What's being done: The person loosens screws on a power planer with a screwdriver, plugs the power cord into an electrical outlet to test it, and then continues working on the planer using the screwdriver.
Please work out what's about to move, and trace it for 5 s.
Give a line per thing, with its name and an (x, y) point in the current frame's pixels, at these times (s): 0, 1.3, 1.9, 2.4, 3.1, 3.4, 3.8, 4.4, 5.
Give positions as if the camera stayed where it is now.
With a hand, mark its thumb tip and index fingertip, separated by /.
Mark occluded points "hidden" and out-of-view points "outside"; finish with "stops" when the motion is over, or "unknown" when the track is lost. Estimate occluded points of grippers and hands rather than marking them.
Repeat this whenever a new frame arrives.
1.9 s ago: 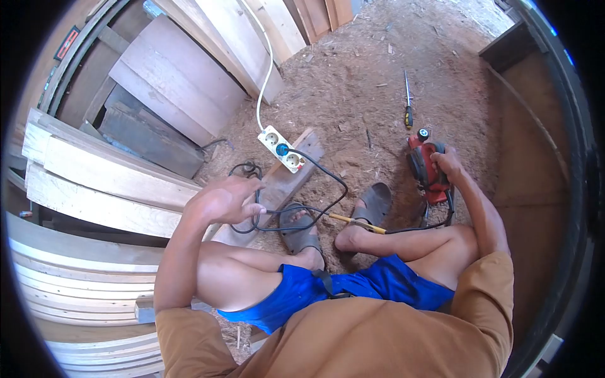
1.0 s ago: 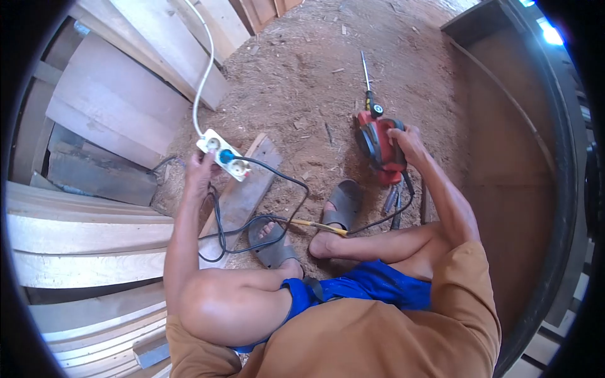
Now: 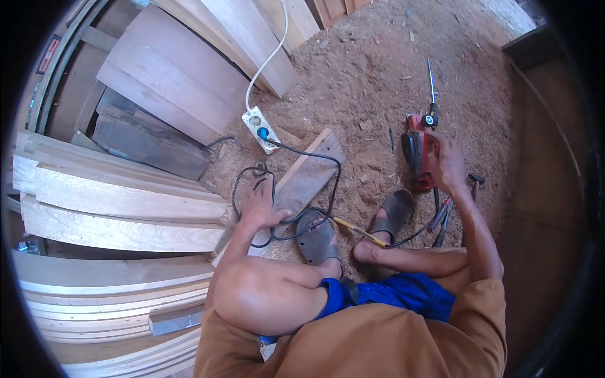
red and black power planer: (422, 153) (428, 154) (420, 171) (391, 236) (368, 198) (369, 198) (364, 196) stops
red-handled screwdriver: (440, 215) (440, 215) (440, 215) (440, 215) (440, 215) (440, 215) (444, 210) (424, 212) (372, 222)
left hand: (283, 208)/(268, 176) (310, 219)/(313, 207) (291, 194)/(292, 165) (395, 236)/(396, 210) (364, 180)/(362, 184) (367, 182)/(358, 174) (365, 178)/(355, 173) (354, 164)/(354, 174) (355, 165)/(354, 172)
right hand: (430, 154)/(434, 138) (428, 174)/(442, 162) (433, 189)/(435, 171) (408, 234)/(403, 213) (454, 196)/(457, 194) (444, 230)/(446, 227) (439, 220)/(444, 215) (431, 231)/(432, 213) (380, 238)/(378, 221)

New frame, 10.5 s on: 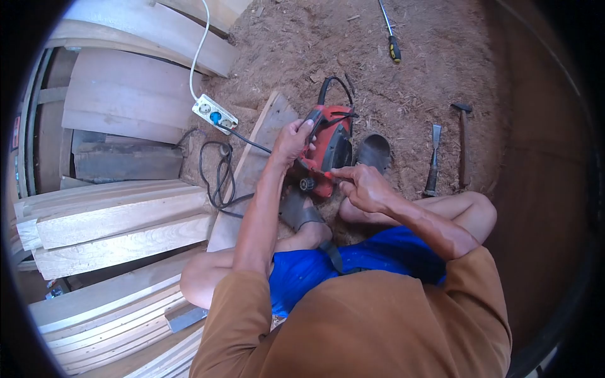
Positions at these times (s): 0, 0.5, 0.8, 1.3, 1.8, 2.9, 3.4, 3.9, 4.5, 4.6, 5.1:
red and black power planer: (327, 150) (326, 152) (326, 152) (325, 150) (324, 150) (328, 150) (328, 150) (327, 149) (333, 159) (337, 163) (346, 167)
red-handled screwdriver: (328, 175) (335, 178) (328, 171) (322, 172) (318, 170) (324, 167) (324, 166) (323, 168) (362, 171) (365, 169) (370, 167)
left hand: (311, 120)/(316, 128) (313, 120)/(317, 127) (312, 121)/(317, 128) (310, 120)/(316, 127) (309, 121)/(314, 128) (314, 120)/(319, 127) (314, 120)/(318, 126) (315, 121)/(318, 127) (316, 128)/(322, 139) (325, 130)/(330, 143) (339, 136)/(339, 145)
right hand: (345, 184)/(334, 171) (348, 184)/(342, 169) (348, 187)/(339, 170) (333, 177)/(328, 179) (329, 180)/(331, 174) (341, 182)/(333, 173) (340, 176)/(333, 165) (335, 174)/(331, 167) (383, 197)/(374, 174) (385, 195)/(377, 174) (383, 190)/(379, 169)

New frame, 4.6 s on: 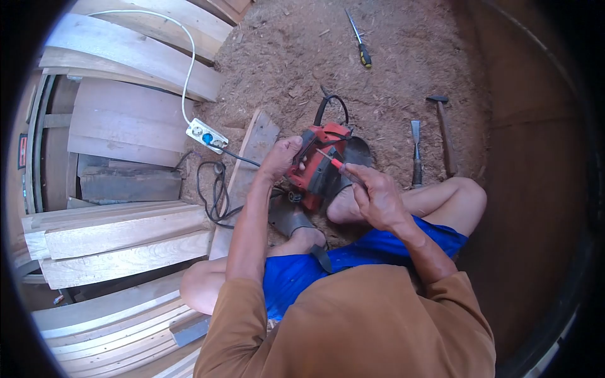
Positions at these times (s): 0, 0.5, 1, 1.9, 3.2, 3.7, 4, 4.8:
red and black power planer: (317, 166) (326, 168) (328, 170) (331, 174) stops
red-handled screwdriver: (337, 164) (343, 163) (350, 167) (346, 175) (348, 183) stops
left hand: (301, 137)/(308, 149) (314, 140)/(317, 150) (324, 162)/(326, 147) (326, 162)/(330, 150) (326, 167)/(321, 155) stops
right hand: (360, 186)/(350, 168) (358, 182)/(352, 164) (368, 189)/(364, 170) (366, 197)/(361, 180) (357, 201)/(355, 192) (358, 204)/(358, 197) (353, 197)/(351, 184) (360, 206)/(355, 188)

